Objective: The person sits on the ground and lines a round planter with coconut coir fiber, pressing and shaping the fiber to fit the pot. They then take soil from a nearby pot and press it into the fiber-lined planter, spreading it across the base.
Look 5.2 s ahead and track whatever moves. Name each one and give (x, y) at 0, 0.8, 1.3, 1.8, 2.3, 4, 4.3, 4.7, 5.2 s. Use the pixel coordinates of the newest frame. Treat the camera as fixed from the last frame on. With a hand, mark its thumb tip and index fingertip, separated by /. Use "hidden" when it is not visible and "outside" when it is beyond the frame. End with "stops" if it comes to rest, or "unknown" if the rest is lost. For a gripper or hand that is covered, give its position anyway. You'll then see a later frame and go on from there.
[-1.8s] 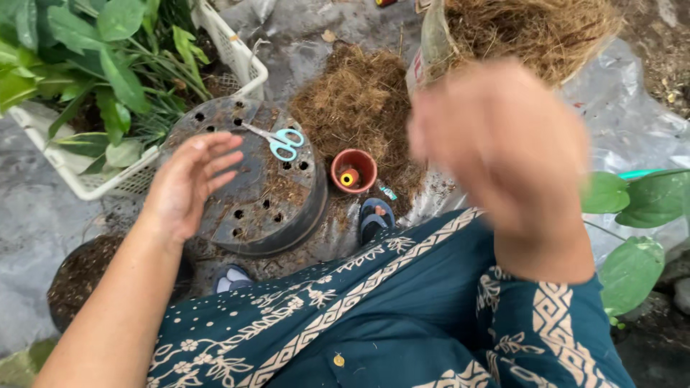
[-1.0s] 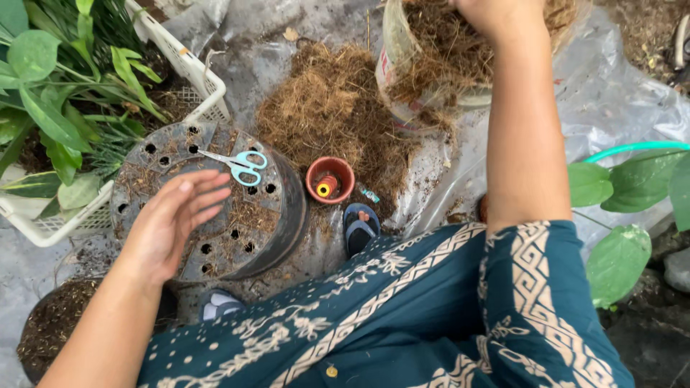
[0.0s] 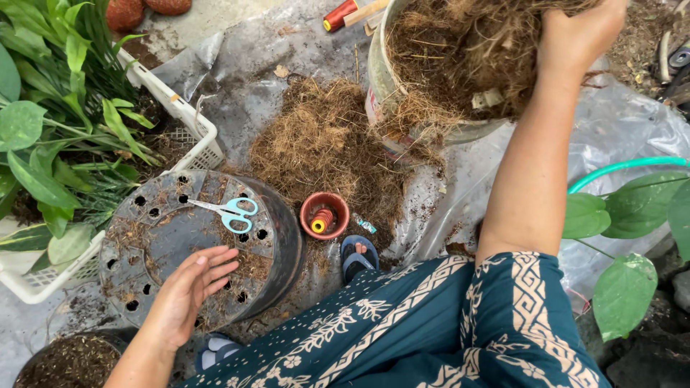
golden coconut coir clump: (512, 27) (442, 58) (439, 56) (440, 63) (471, 51) (448, 48) (449, 63) (411, 74) (426, 80)
left hand: (203, 256)/(226, 249) (193, 263)/(217, 254) (187, 269)/(211, 261) (189, 266)/(214, 258) (185, 270)/(210, 260) (182, 270)/(207, 262) (182, 268)/(208, 260) (189, 268)/(213, 260) (186, 274)/(210, 265)

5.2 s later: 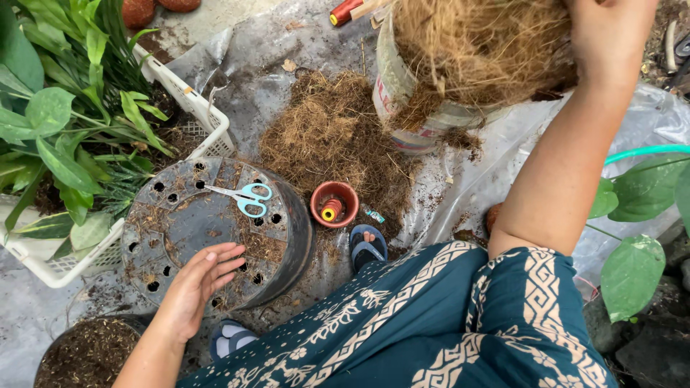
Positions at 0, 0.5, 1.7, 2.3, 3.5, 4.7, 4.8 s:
golden coconut coir clump: (446, 59) (469, 63) (138, 238) (165, 238) (219, 239) (212, 205) (208, 213)
light blue scissors: (245, 197) (245, 197) (245, 188) hidden (316, 194) stops
dry tan leaf: hidden hidden (75, 220) (121, 216) (215, 187) (300, 78) (300, 78)
left hand: (212, 253)/(233, 246) (230, 237)/(254, 218) (82, 285)/(95, 254) (118, 279)/(137, 245) (187, 267)/(209, 249) (204, 233)/(192, 213) (211, 235)/(201, 214)

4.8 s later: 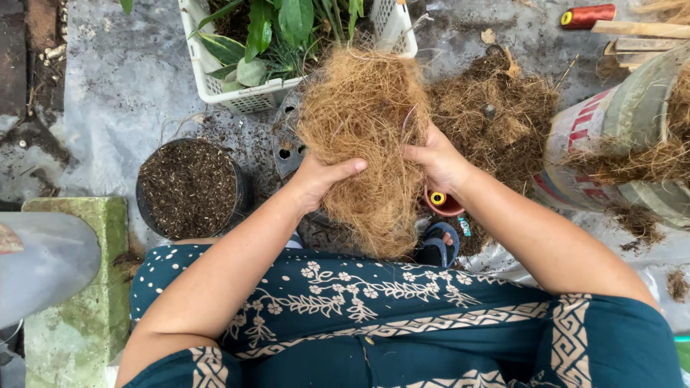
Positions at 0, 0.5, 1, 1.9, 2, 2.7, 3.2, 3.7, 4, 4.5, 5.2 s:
golden coconut coir clump: (364, 140) (371, 146) (368, 136) (327, 118) (315, 113) (310, 119) (338, 120) (351, 117) (339, 90) (362, 120) (352, 112)
darker brown coir tuft: hidden hidden hidden (516, 99) (631, 104) (626, 91) (621, 79) hidden hidden hidden hidden
left hand: (360, 162)/(354, 136) (314, 139)/(317, 130) (323, 155)/(334, 137) (296, 120)/(295, 106) (290, 118)/(286, 101) (284, 119)/(282, 100) (317, 118)/(316, 105) (342, 118)/(338, 105) (364, 149)/(351, 120) (351, 125)/(339, 105) (337, 130)/(337, 116)
right hand: (397, 150)/(392, 118) (431, 142)/(423, 111) (426, 145)/(433, 93) (530, 119)/(537, 68) (661, 88)/(689, 49) unknown

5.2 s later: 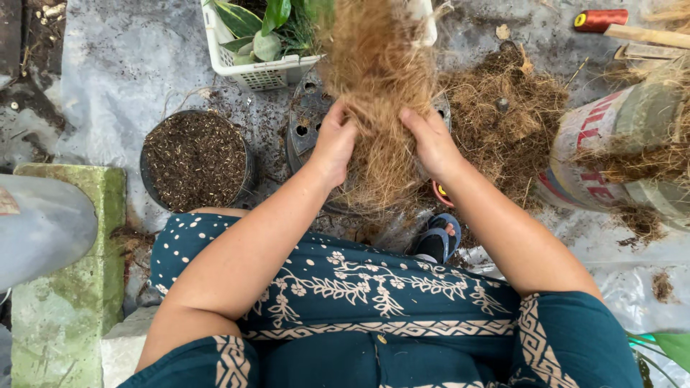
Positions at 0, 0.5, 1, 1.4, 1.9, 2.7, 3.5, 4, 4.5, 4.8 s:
golden coconut coir clump: (377, 97) (408, 86) (382, 125) (405, 99) (375, 114) (378, 121) (386, 125) (396, 113) (402, 103) (402, 116)
left hand: (359, 115)/(359, 101) (328, 88)/(337, 78) (363, 111)/(361, 100) (335, 100)/(331, 91) (365, 116)/(363, 103) (373, 130)/(367, 106) (372, 123)/(364, 96) (361, 121)/(355, 97) (345, 115)/(339, 86) (369, 125)/(356, 100)
right hand: (399, 113)/(396, 91) (455, 76)/(448, 67) (402, 114)/(400, 95) (488, 61)/(489, 30) (395, 125)/(393, 88) (402, 117)/(406, 97) (408, 101)/(405, 84) (439, 86)/(446, 59) (468, 63)/(468, 42) (435, 99)/(424, 85)

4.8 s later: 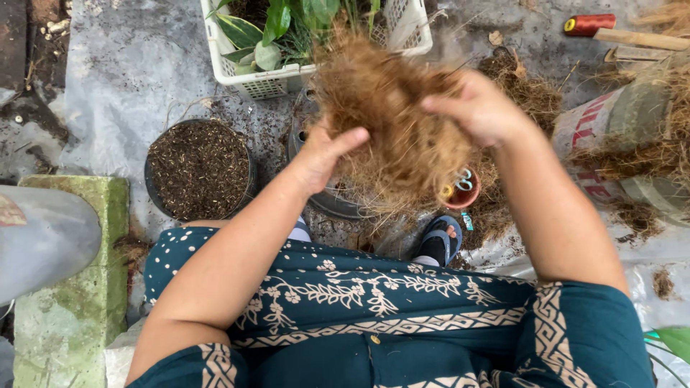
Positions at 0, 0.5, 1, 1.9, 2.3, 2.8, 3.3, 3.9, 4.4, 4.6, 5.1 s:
golden coconut coir clump: (394, 124) (393, 128) (381, 131) (392, 133) (384, 143) (378, 136) (383, 142) stops
left hand: (363, 134)/(351, 109) (353, 127)/(349, 107) (356, 130)/(351, 109) (339, 112)/(326, 100) (340, 124)/(331, 109) (330, 115)/(310, 98) (334, 125)/(322, 105) (325, 118)/(307, 112) (336, 113)/(314, 91) (348, 117)/(319, 109) (337, 111)/(326, 103)
right hand: (424, 108)/(414, 95) (436, 88)/(433, 72) (399, 118)/(395, 93) (447, 102)/(442, 63) (408, 99)/(412, 73) (416, 71)/(419, 32) (369, 130)/(375, 100) (385, 139)/(364, 104) (389, 85)/(396, 60) (390, 89)/(393, 75) (385, 83)/(396, 73)

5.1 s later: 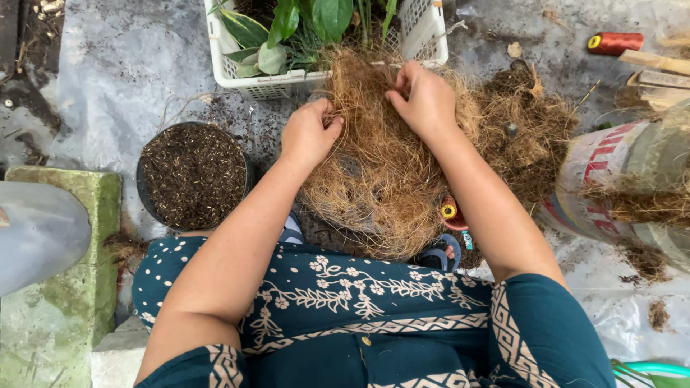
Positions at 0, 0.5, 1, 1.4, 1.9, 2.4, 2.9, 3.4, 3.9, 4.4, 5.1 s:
left hand: (340, 120)/(329, 111) (341, 122)/(328, 110) (334, 121)/(317, 102) (344, 133)/(335, 100) (335, 111)/(327, 86) (366, 131)/(343, 118) (343, 113)/(332, 107) (347, 107)/(327, 95) (351, 123)/(333, 109) (349, 113)/(339, 102) (350, 113)/(327, 87)
right hand: (392, 94)/(405, 85) (382, 98)/(398, 81) (383, 97)/(396, 82) (377, 116)/(382, 106) (393, 88)/(395, 81) (390, 94)/(386, 81) (365, 116)/(376, 81) (393, 97)/(401, 87) (386, 105)/(387, 96) (364, 118)/(377, 105) (380, 110)/(385, 92)

